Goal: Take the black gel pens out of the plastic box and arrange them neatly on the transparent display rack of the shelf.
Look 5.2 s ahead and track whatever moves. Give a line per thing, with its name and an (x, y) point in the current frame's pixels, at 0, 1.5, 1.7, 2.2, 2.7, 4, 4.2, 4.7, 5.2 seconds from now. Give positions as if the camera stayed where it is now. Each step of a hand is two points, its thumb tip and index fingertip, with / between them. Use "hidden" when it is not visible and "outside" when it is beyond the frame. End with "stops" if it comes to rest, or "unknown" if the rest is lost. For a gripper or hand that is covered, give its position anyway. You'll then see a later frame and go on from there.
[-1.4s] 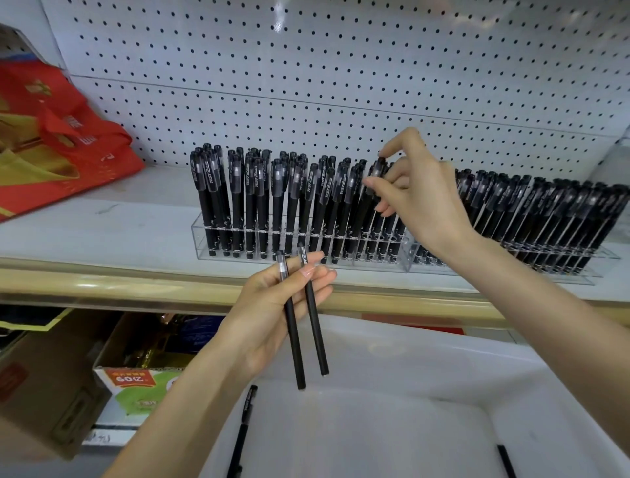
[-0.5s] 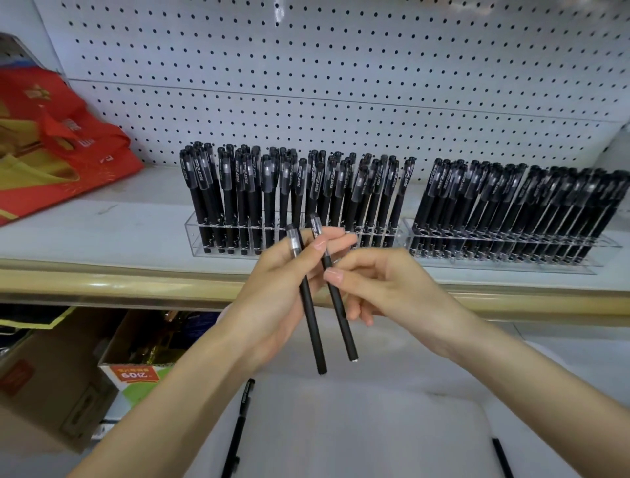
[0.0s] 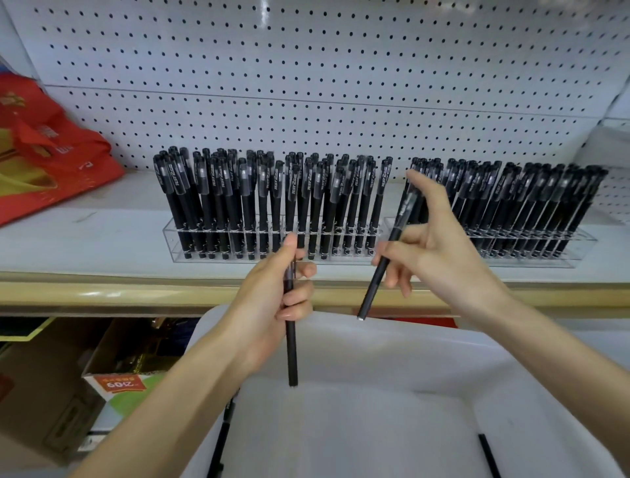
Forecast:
black gel pen: (388, 252) (356, 185) (354, 181) (343, 199) hidden hidden hidden hidden hidden
black gel pen: (290, 320) (284, 276) (283, 277) (280, 280) (296, 274) (371, 182) (363, 190) (359, 204) hidden
left hand: (296, 235)/(312, 254) (307, 239)/(294, 216) (297, 236)/(289, 218) (288, 233)/(287, 215) (294, 229)/(299, 214) (311, 265)/(300, 249) (313, 265)/(299, 249) (328, 268)/(310, 223) (293, 408)/(280, 328)
right hand: (376, 245)/(396, 172) (364, 154)/(383, 130) (363, 149)/(381, 127) (357, 169)/(360, 155) (358, 198)/(357, 182) (368, 154)/(383, 121) (358, 170)/(372, 138) (357, 203)/(363, 158) (402, 359)/(387, 334)

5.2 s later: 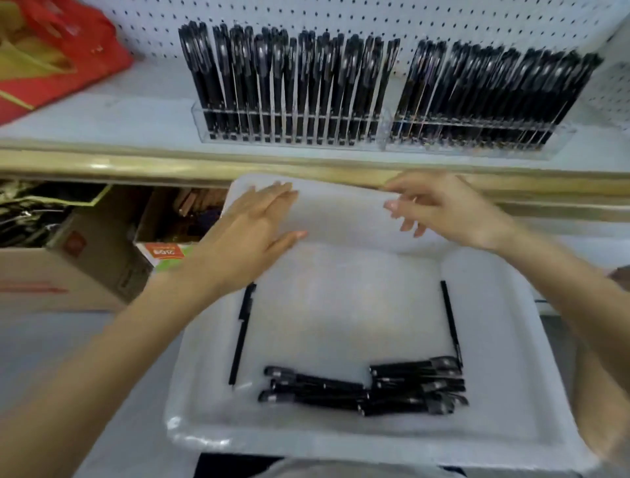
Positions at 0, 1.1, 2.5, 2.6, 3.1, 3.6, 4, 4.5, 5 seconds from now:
bunch of black gel pens: (413, 379) (413, 379) (383, 387) (365, 376) (365, 297) (340, 288) (332, 294) (329, 290) (329, 281)
left hand: (306, 229)/(296, 185) (264, 302)/(240, 243) (255, 296)/(240, 247) (253, 300)/(236, 250) (255, 221)/(259, 205) (343, 247)/(357, 261) (337, 257)/(342, 265) (341, 258)/(345, 274) (338, 248)/(342, 276)
right hand: (386, 204)/(377, 190) (420, 334)/(441, 305) (355, 394)/(365, 395) (337, 382)/(349, 385) (341, 264)/(351, 302) (340, 230)/(330, 293) (340, 228)/(296, 280) (343, 227)/(301, 289) (342, 229)/(302, 284)

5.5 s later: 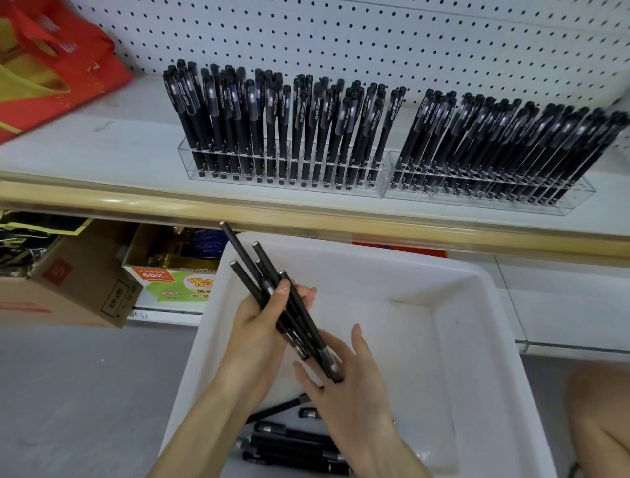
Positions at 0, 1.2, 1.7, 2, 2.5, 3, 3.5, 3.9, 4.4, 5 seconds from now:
bunch of black gel pens: (288, 310) (330, 231) (322, 228) (306, 221) (295, 231) (285, 228) (288, 231) (291, 235) (336, 261) (327, 263)
black gel pen: hidden (357, 215) (424, 138) (411, 111) (397, 114) (388, 118) (378, 132) (374, 138) hidden hidden
black gel pen: hidden hidden hidden hidden hidden hidden hidden hidden (355, 265) (363, 220)
left hand: (288, 284)/(308, 291) (338, 200)/(356, 197) (331, 198)/(341, 192) (316, 197)/(330, 186) (305, 203)/(321, 192) (295, 200)/(311, 189) (299, 204)/(315, 194) (301, 209)/(315, 199) (359, 242)/(376, 239) (355, 242)/(373, 246)
right hand: (351, 322)/(307, 333) (385, 240)/(382, 245) (458, 106)/(469, 102) (432, 80)/(460, 65) (411, 79)/(435, 55) (398, 85)/(421, 69) (398, 123)/(403, 89) (392, 124)/(386, 99) (338, 204)/(353, 228) (364, 157)/(357, 186)

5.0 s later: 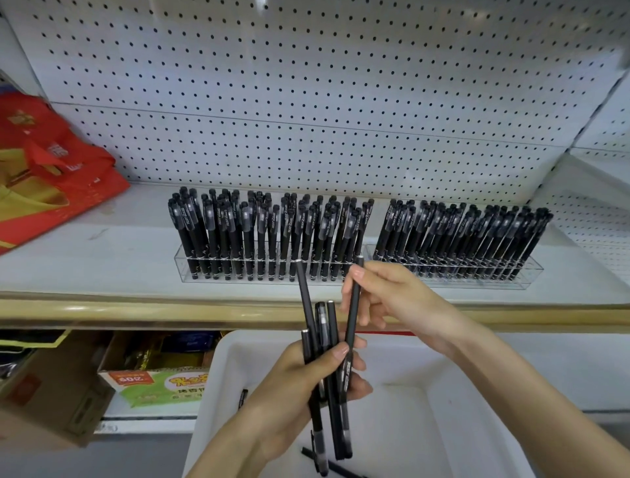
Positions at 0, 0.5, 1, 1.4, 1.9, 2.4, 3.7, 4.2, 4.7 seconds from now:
bunch of black gel pens: (323, 370) (316, 360) (303, 361) (304, 360) (299, 357) (309, 352) (326, 336) (333, 345) (331, 356)
black gel pen: (352, 323) (381, 258) (394, 231) (401, 224) (374, 237) (363, 244) hidden hidden hidden
black gel pen: hidden hidden hidden hidden hidden hidden (396, 310) (403, 295) (419, 222)
left hand: (347, 346)/(364, 347) (337, 328)/(357, 326) (321, 327)/(336, 317) (323, 332)/(341, 313) (320, 331)/(336, 313) (328, 323)/(348, 306) (344, 305)/(349, 304) (359, 325)/(364, 314) (345, 318)/(363, 306)
right hand: (348, 267)/(344, 292) (373, 250)/(362, 265) (417, 235)/(410, 226) (417, 212)/(417, 206) (376, 221)/(394, 205) (385, 225)/(389, 212) (423, 316)/(434, 309) (432, 279)/(427, 272) (426, 203)/(450, 198)

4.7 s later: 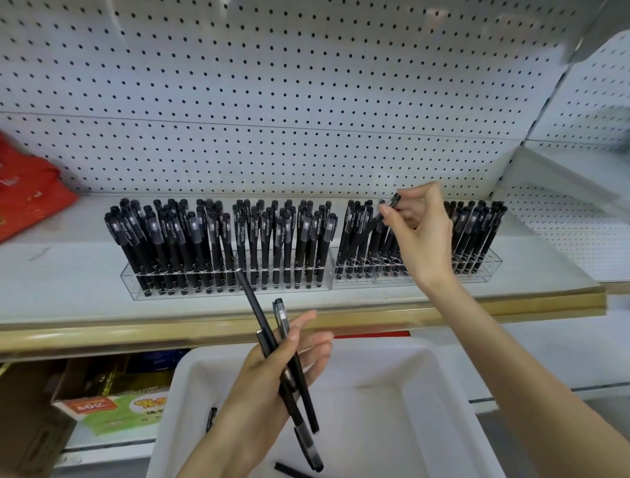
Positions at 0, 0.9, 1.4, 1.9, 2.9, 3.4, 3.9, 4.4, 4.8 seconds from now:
bunch of black gel pens: (286, 370) (289, 379) (310, 396) (297, 403) (255, 379) (270, 386) (295, 403) (291, 400) (289, 398)
black gel pen: (374, 223) (351, 243) hidden hidden hidden hidden hidden hidden hidden
black gel pen: hidden hidden (305, 325) (374, 261) (329, 328) (338, 294) (390, 219) (373, 231) (361, 243)
left hand: (300, 329)/(320, 314) (310, 336)/(332, 323) (341, 350)/(365, 344) (323, 356)/(347, 356) (284, 331)/(297, 322) (295, 336)/(308, 335) (313, 353)/(337, 350) (315, 355)/(337, 346) (310, 352)/(333, 344)
right hand: (380, 204)/(403, 197) (362, 216)/(357, 211) (295, 300)/(307, 311) (362, 225)/(337, 233) (338, 332)/(337, 333) (361, 263)/(352, 254) (411, 198)/(427, 187) (383, 212)/(396, 202) (374, 218)/(369, 211)

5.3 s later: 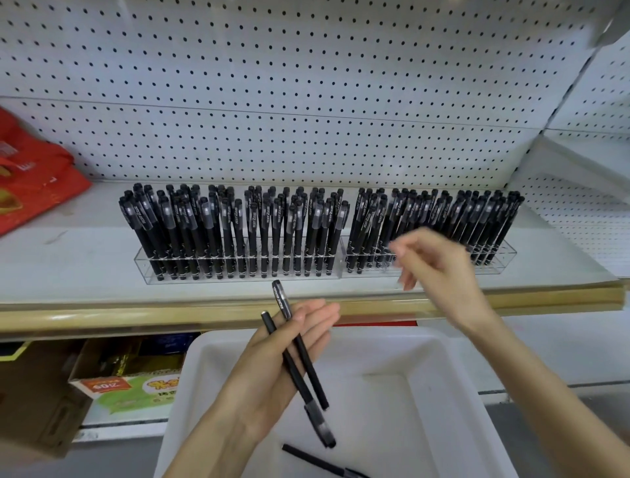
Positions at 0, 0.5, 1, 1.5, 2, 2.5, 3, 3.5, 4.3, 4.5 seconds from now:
black gel pen: hidden (306, 330) (348, 356) (383, 363) (399, 336) (405, 288) (427, 210) (399, 224) hidden hidden
black gel pen: hidden (313, 364) (305, 371) (301, 390) (326, 388) (327, 358) (340, 328) (336, 311) (336, 270) (366, 276)
left hand: (305, 314)/(328, 304) (306, 302)/(323, 292) (309, 309)/(331, 303) (316, 325)/(333, 322) (324, 314)/(335, 328) (327, 283)/(353, 284) (354, 273)/(370, 264) (333, 277)/(335, 270) (297, 279)/(300, 268) (333, 296)/(331, 290)
right hand: (396, 251)/(390, 252) (331, 368)/(333, 385) (362, 374)/(362, 382) (366, 342)/(362, 300) (392, 309)/(392, 262) (409, 262)/(411, 225) (448, 189)/(469, 171) (407, 206)/(421, 192) (398, 254)/(379, 254) (401, 255)/(390, 259)

